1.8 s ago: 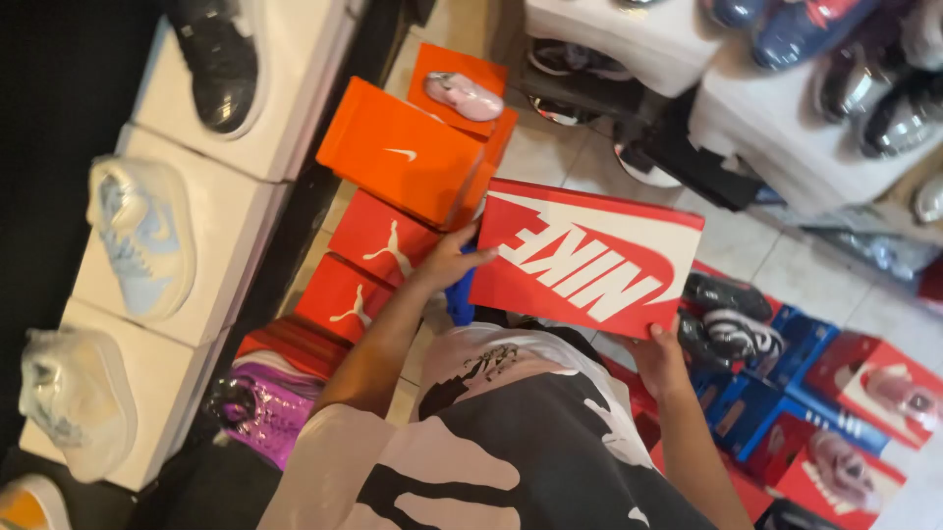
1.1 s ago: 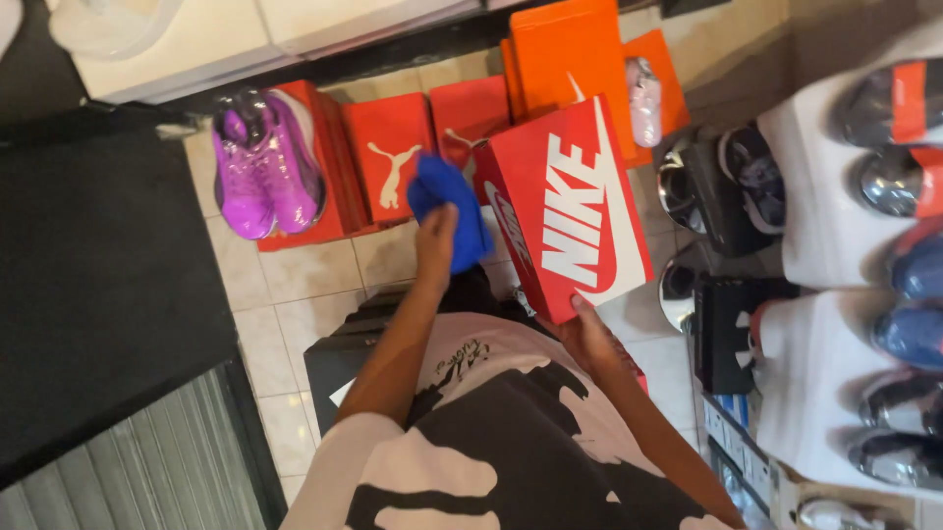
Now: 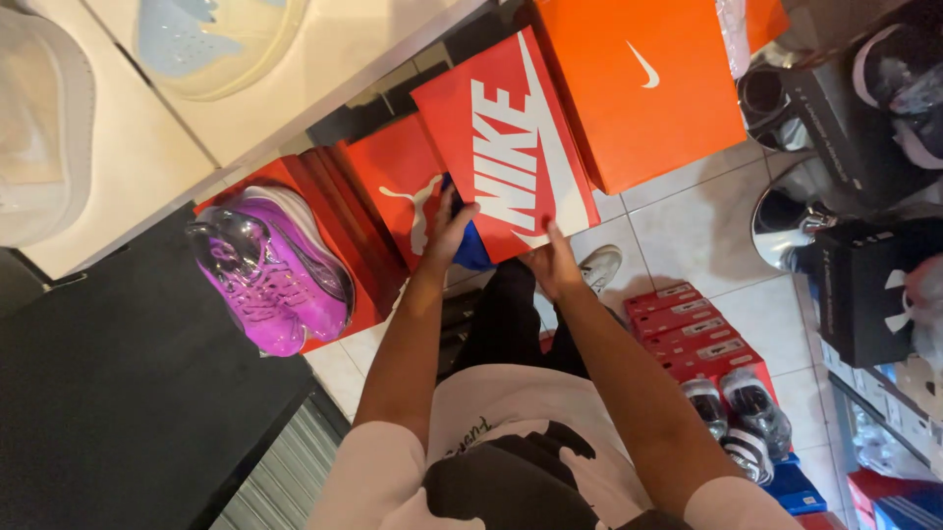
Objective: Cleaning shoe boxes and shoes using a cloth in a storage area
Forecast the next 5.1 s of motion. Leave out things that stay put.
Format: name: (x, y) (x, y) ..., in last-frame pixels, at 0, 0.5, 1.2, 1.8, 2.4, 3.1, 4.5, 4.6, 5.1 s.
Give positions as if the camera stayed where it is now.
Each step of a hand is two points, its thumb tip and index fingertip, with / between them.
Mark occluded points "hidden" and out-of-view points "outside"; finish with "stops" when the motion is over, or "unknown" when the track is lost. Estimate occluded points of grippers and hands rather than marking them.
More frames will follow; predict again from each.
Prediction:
red Nike shoe box: (505, 144) (507, 136) (524, 141) stops
blue cloth: (470, 243) (470, 239) (604, 225) (641, 204) (637, 204) (636, 215) (652, 297) (667, 265) (716, 130)
large orange Nike shoe box: (642, 77) (642, 77) (695, 91) (616, 93) (629, 85) (645, 102) (659, 92) stops
small orange shoe box: (760, 22) (760, 22) (760, 22) (760, 22) (760, 22) (760, 22) (760, 22) (760, 22) outside
left hand: (483, 202)/(461, 179) (494, 197)/(467, 178) (630, 157)/(615, 165) (615, 195)/(607, 180) (618, 194)/(605, 184) (621, 200)/(606, 203) (641, 271)/(647, 256) (663, 238)/(665, 223) (725, 133)/(683, 123)
right hand: (555, 216)/(534, 208) (552, 227)/(558, 215) (814, 110)/(741, 104) (709, 158)/(705, 118) (708, 165)/(707, 131) (701, 172)/(718, 145) (717, 196)/(721, 177) (743, 159)/(751, 141) (759, 25)/outside

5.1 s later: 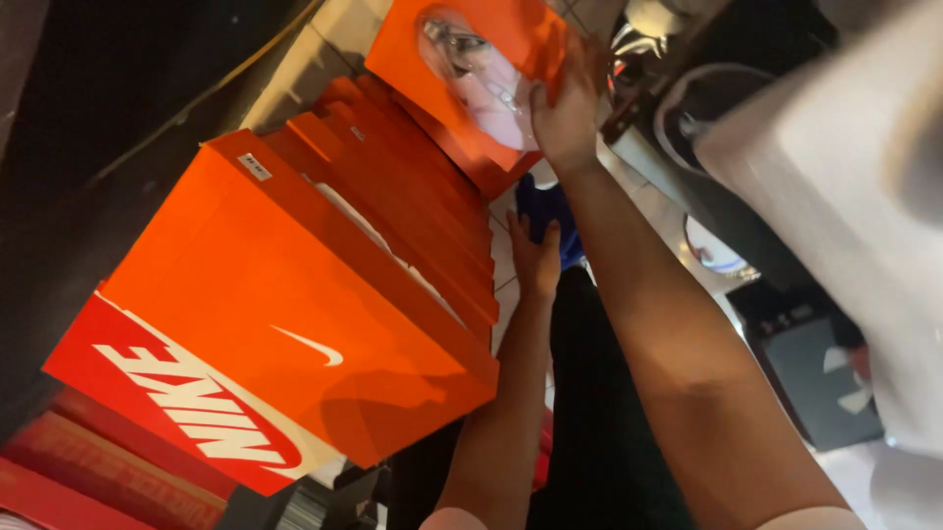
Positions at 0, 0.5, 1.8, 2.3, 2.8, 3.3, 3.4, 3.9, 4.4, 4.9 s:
blue cloth: (548, 218) (538, 197) (590, 424) outside outside outside outside outside outside outside
small orange shoe box: (464, 74) (472, 78) (503, 111) stops
left hand: (554, 226)/(510, 213) (524, 187)/(482, 183) (567, 438)/(575, 424) outside outside outside outside outside outside outside
right hand: (542, 87)/(567, 28) (541, 87)/(582, 60) (557, 333)/(545, 312) outside outside outside outside outside outside outside

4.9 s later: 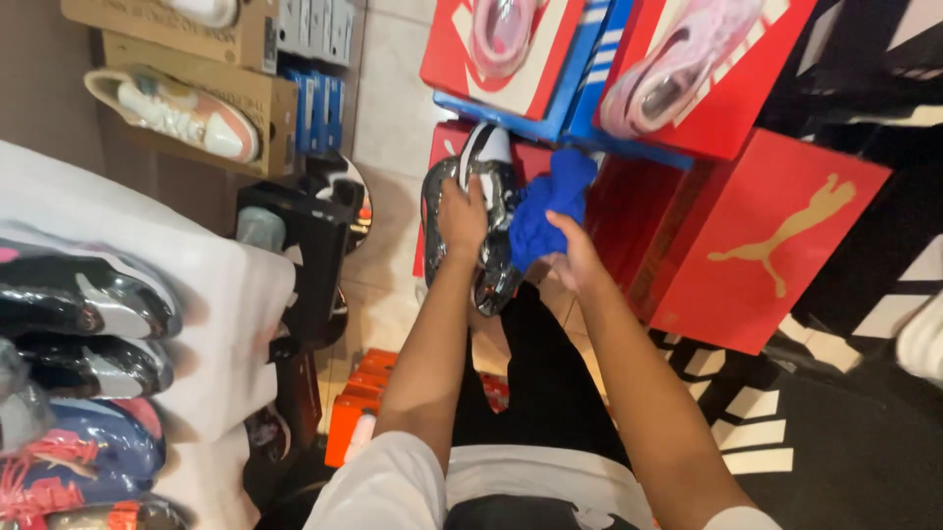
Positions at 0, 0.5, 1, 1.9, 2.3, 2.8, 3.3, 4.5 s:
blue cloth: (550, 206) (537, 429) outside hidden outside outside outside outside
black and white Nike sneaker: (488, 184) (451, 400) outside outside outside outside outside outside
left hand: (475, 178)/(461, 185) (411, 406)/(441, 380) outside outside outside outside outside outside
right hand: (545, 200)/(554, 205) (538, 448)/(519, 389) outside unknown

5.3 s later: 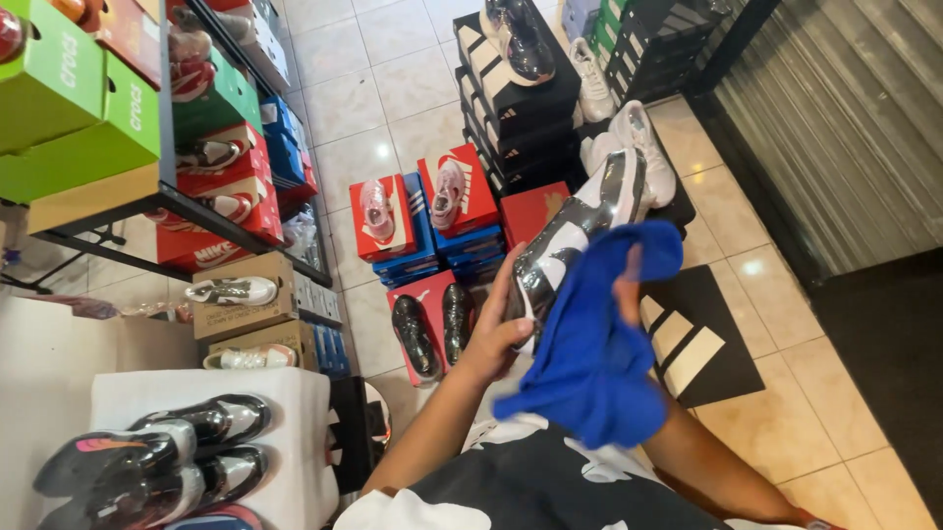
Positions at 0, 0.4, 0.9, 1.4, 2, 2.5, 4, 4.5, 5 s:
blue cloth: (592, 339) (781, 287) (688, 505) outside outside outside outside (604, 421) (582, 347)
black and white Nike sneaker: (575, 243) (715, 323) (701, 419) outside outside outside outside outside hidden
left hand: (537, 329)/(523, 242) (679, 376)/(672, 286) (679, 452)/(715, 391) outside outside outside outside (611, 411)/(608, 409) (582, 330)/(581, 331)
right hand: (556, 352)/(556, 306) (642, 315)/(668, 286) (711, 426)/(706, 470) outside outside outside outside (598, 433)/(636, 419) (582, 360)/(596, 339)

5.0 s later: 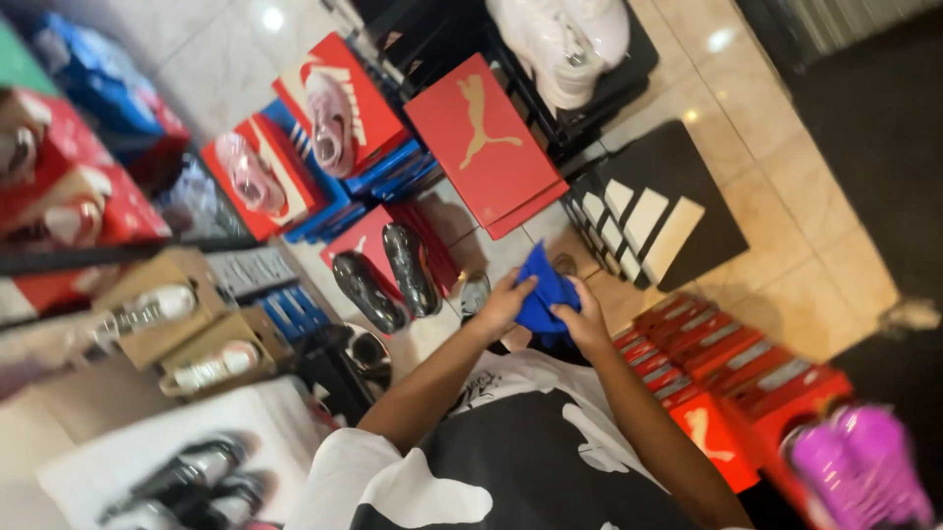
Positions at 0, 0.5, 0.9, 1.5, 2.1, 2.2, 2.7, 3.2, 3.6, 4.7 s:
blue cloth: (545, 294) (540, 184) (521, 213) (563, 302) (727, 269) (764, 248) (709, 197) (711, 172) (709, 159) (761, 186)
red Puma shoe box with gold logo: (482, 140) (482, 140) (490, 137) (524, 220) (711, 205) (729, 196) (713, 200) (723, 197) (720, 199) (729, 187)
left hand: (541, 279)/(541, 274) (496, 196)/(487, 192) (476, 114)/(440, 82) (496, 155)/(473, 139) (668, 155)/(644, 143) (671, 152)/(649, 137) (663, 136)/(646, 136) (658, 132)/(651, 134) (676, 147)/(646, 140) (674, 124)/(664, 127)
right hand: (548, 309)/(560, 277) (548, 192)/(561, 166) (548, 217)/(545, 213) (600, 318)/(592, 313) (753, 291)/(756, 282) (774, 269)/(810, 259) (661, 209)/(679, 174) (661, 191)/(671, 152) (700, 155)/(712, 145) (697, 191)/(734, 152)

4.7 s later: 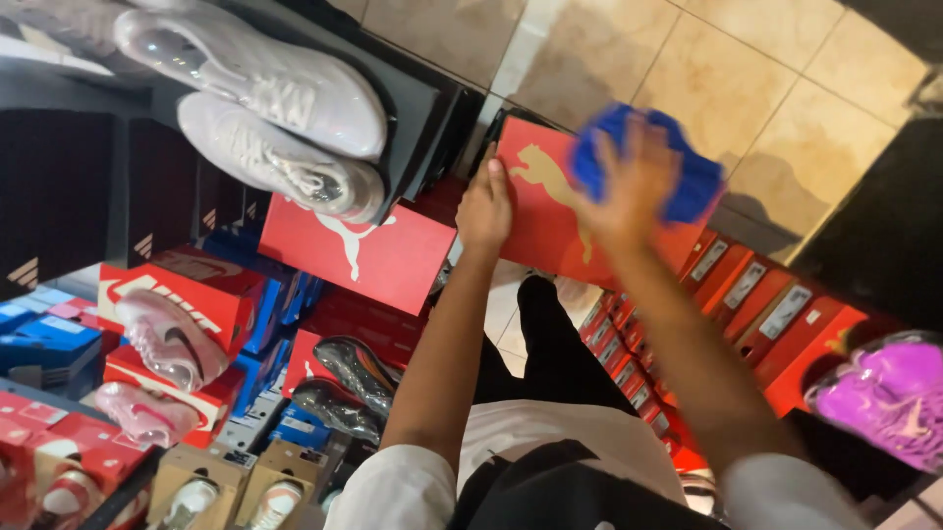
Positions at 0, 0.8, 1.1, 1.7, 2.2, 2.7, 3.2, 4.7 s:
blue cloth: (645, 162) (674, 270) (698, 216) (676, 318) (666, 274) (619, 265) (574, 305) (501, 282)
red Puma shoe box with gold logo: (597, 206) (591, 214) (581, 215) (601, 238) (605, 224) (609, 213) (612, 212) (590, 209)
left hand: (495, 162)/(495, 149) (513, 167)/(490, 159) (522, 169)/(485, 172) (568, 175)/(571, 130) (566, 193)/(546, 164) (575, 195)/(553, 160) (577, 195)/(551, 161) (510, 293)/(495, 282)
right hand: (576, 197)/(591, 138) (611, 263)/(661, 233) (695, 194)/(706, 196) (691, 310)/(683, 293) (687, 268)/(680, 256) (616, 255)/(632, 259) (584, 285)/(585, 286) (619, 173)/(649, 121)

